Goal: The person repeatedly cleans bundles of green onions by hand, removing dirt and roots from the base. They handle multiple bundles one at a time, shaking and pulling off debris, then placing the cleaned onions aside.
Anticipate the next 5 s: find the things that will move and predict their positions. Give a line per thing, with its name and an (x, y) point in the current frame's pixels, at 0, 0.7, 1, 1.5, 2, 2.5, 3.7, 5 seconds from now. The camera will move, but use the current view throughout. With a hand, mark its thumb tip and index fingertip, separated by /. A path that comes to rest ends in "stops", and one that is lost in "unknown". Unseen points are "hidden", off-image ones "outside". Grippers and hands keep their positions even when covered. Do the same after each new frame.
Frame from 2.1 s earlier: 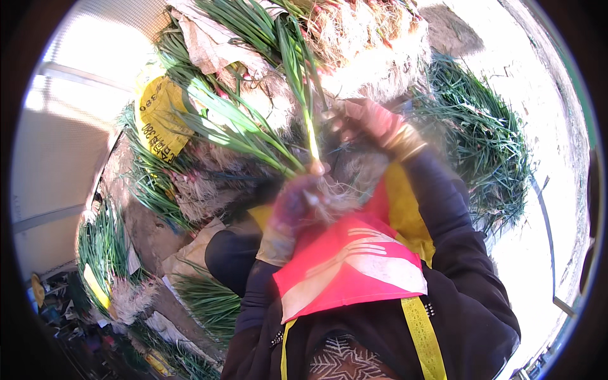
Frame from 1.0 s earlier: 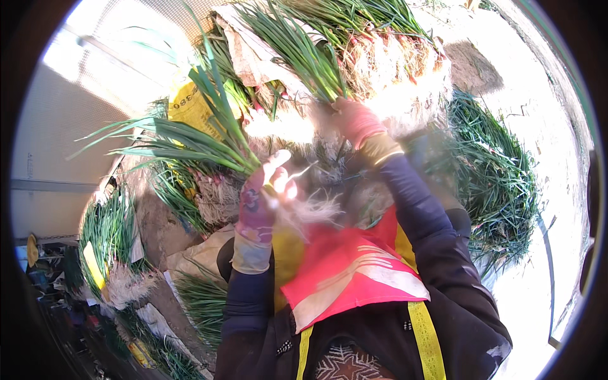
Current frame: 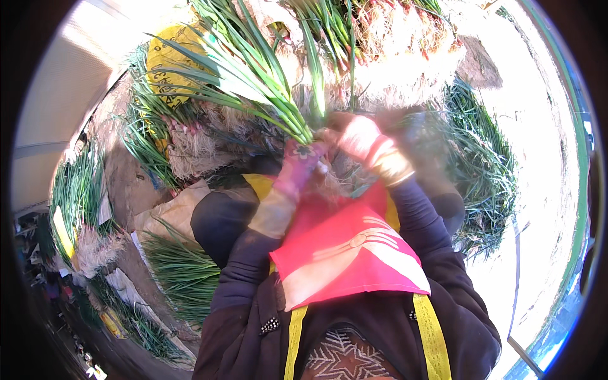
bunch of green onions: (279, 109) (187, 100) (246, 106) (246, 104) (254, 107) (269, 103) (259, 105) (260, 107)
single green onion: hidden hidden hidden (330, 31) (341, 53) (320, 72) hidden hidden
single green onion: hidden hidden hidden hidden hidden hidden (348, 37) (275, 72)
left hand: (329, 151)/(326, 149) (215, 125)/(236, 106) (288, 129)/(299, 123) (299, 133)/(306, 124) (308, 127)/(312, 123) (320, 151)/(327, 138) (305, 125)/(312, 135) (306, 135)/(315, 124)
right hand: (328, 133)/(332, 126) (337, 122)/(338, 118) (392, 100)/(394, 98) (344, 71)/(350, 64) (345, 101)/(341, 96) (324, 125)/(327, 123) (365, 61)/(359, 60) (352, 143)/(359, 143)

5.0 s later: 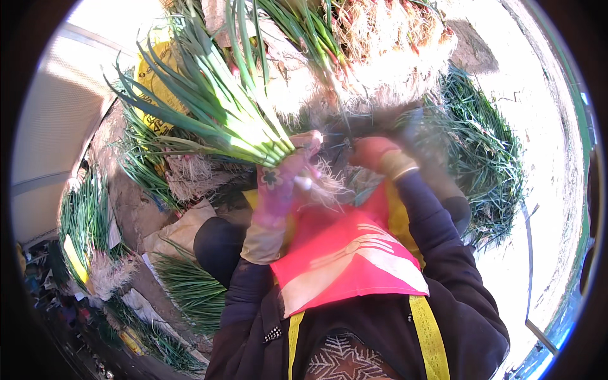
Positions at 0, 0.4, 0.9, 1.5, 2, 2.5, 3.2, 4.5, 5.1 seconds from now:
bunch of green onions: (247, 128) (241, 121) (257, 124) (267, 125) (233, 125) (246, 117) (255, 114) (263, 123) (255, 125)
single green onion: hidden (316, 45) (288, 97) (296, 95) hidden hidden hidden hidden hidden
single green onion: hidden hidden hidden hidden hidden (352, 21) (316, 80) hidden hidden
single green onion: hidden hidden hidden hidden hidden hidden hidden (310, 79) (285, 91)
left hand: (297, 153)/(306, 139) (287, 139)/(298, 136) (310, 151)/(312, 137) (298, 159)/(314, 153) (294, 150)/(299, 136) (298, 148)/(304, 142) (314, 158)/(315, 157) (313, 153)/(320, 155) (298, 151)/(307, 136)
right hand: (349, 150)/(356, 148) (323, 82)/(339, 89) (323, 147)/(330, 142) (313, 145)/(306, 143) (344, 115)/(352, 112) (377, 67)/(365, 69) (343, 142)/(338, 140) (311, 126)/(322, 126) (416, 86)/(405, 86)

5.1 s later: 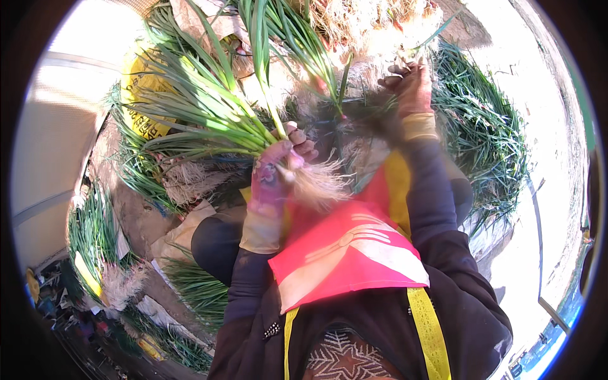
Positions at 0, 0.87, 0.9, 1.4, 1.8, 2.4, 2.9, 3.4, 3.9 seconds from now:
bunch of green onions: (237, 123) (242, 128) (241, 126) (203, 170) (40, 237) (225, 134) (210, 133) (201, 126) (222, 122)
single green onion: hidden hidden hidden hidden hidden hidden hidden (292, 43) (308, 50)
left hand: (283, 144)/(292, 127) (293, 151)/(299, 144) (293, 151)/(298, 143) (245, 195)/(266, 191) (115, 278)/(122, 260) (280, 175)/(293, 150) (256, 184)/(278, 160) (269, 166)/(273, 156) (272, 142)/(287, 139)
right hand: (402, 64)/(391, 66) (321, 108)/(325, 107) (326, 106)/(331, 104) (247, 200)/(251, 197) (95, 254)/(104, 224) (283, 130)/(276, 135) (254, 151)/(245, 146) (323, 116)/(332, 114) (315, 97)/(313, 95)

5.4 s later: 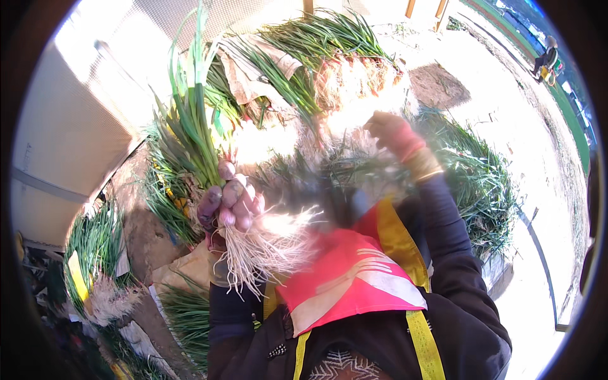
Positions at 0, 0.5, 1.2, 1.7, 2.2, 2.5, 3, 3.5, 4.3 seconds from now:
bunch of green onions: (204, 161) (241, 122) (241, 115) (239, 121) (240, 116) (240, 116) (242, 119) (242, 119) (247, 121)
left hand: (218, 191)/(228, 186) (270, 143)/(275, 140) (262, 134)/(269, 132) (261, 137)/(269, 139) (265, 132)/(272, 129) (259, 135)/(273, 128) (259, 134)/(272, 128) (263, 131)/(273, 126) (277, 136)/(283, 138)
right hand: (369, 139)/(366, 134) (321, 63)/(322, 66) (308, 79)/(312, 81) (401, 136)/(404, 133) (318, 83)/(318, 79) (345, 74)/(341, 73) (354, 60)/(351, 58) (415, 141)/(418, 137) (306, 131)/(306, 129)

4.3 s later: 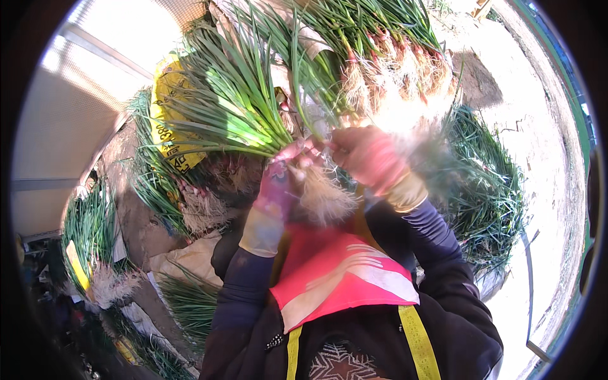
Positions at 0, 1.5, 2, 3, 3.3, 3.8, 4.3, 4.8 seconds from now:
bunch of green onions: (252, 123) (242, 134) (255, 135) (255, 143) (256, 134) stops
single green onion: (299, 100) (282, 106) hidden hidden hidden hidden hidden hidden
single green onion: hidden (363, 36) (309, 98) (301, 110) (288, 104) hidden hidden hidden
left hand: (293, 147)/(301, 152) (284, 152)/(296, 148) (304, 150)/(321, 151) (302, 177)/(309, 160) (285, 165)/(301, 153) (285, 160)/(303, 153) (286, 153)/(304, 139) (290, 161)/(303, 148)
right hand: (335, 150)/(334, 144) (364, 60)/(366, 62) (338, 163)/(337, 155) (406, 174)/(407, 174) (386, 89)/(389, 89) (383, 67)/(385, 69) (379, 34)/(383, 37) (365, 46)/(371, 47)

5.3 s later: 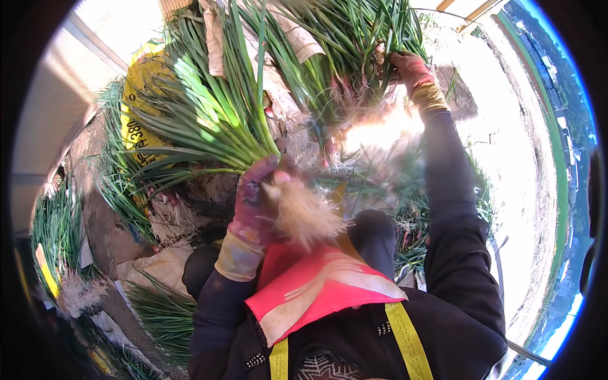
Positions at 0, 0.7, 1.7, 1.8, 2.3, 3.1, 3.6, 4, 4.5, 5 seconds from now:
bunch of green onions: (237, 135) (243, 135) (246, 139) (250, 136) (258, 143) (252, 140) (253, 137) (245, 139) stops
single green onion: hidden hidden (407, 69) (394, 88) (309, 120) hidden hidden hidden hidden hidden
left hand: (266, 158)/(282, 146) (269, 158)/(280, 144) (270, 164)/(286, 151) (275, 166)/(292, 152) (297, 176)/(311, 167) (281, 172)/(293, 163) (288, 168)/(299, 161) (277, 172)/(291, 162) (278, 175)/(290, 162) (275, 166)/(291, 157)
right hand: (389, 50)/(385, 54) (361, 68)/(372, 70) (396, 77)/(392, 78) (391, 86)/(382, 88) (314, 133)/(307, 140) (392, 107)/(393, 110) (358, 73)/(370, 71) (429, 134)/(424, 135) (344, 77)/(351, 78) (431, 195)/(435, 195)

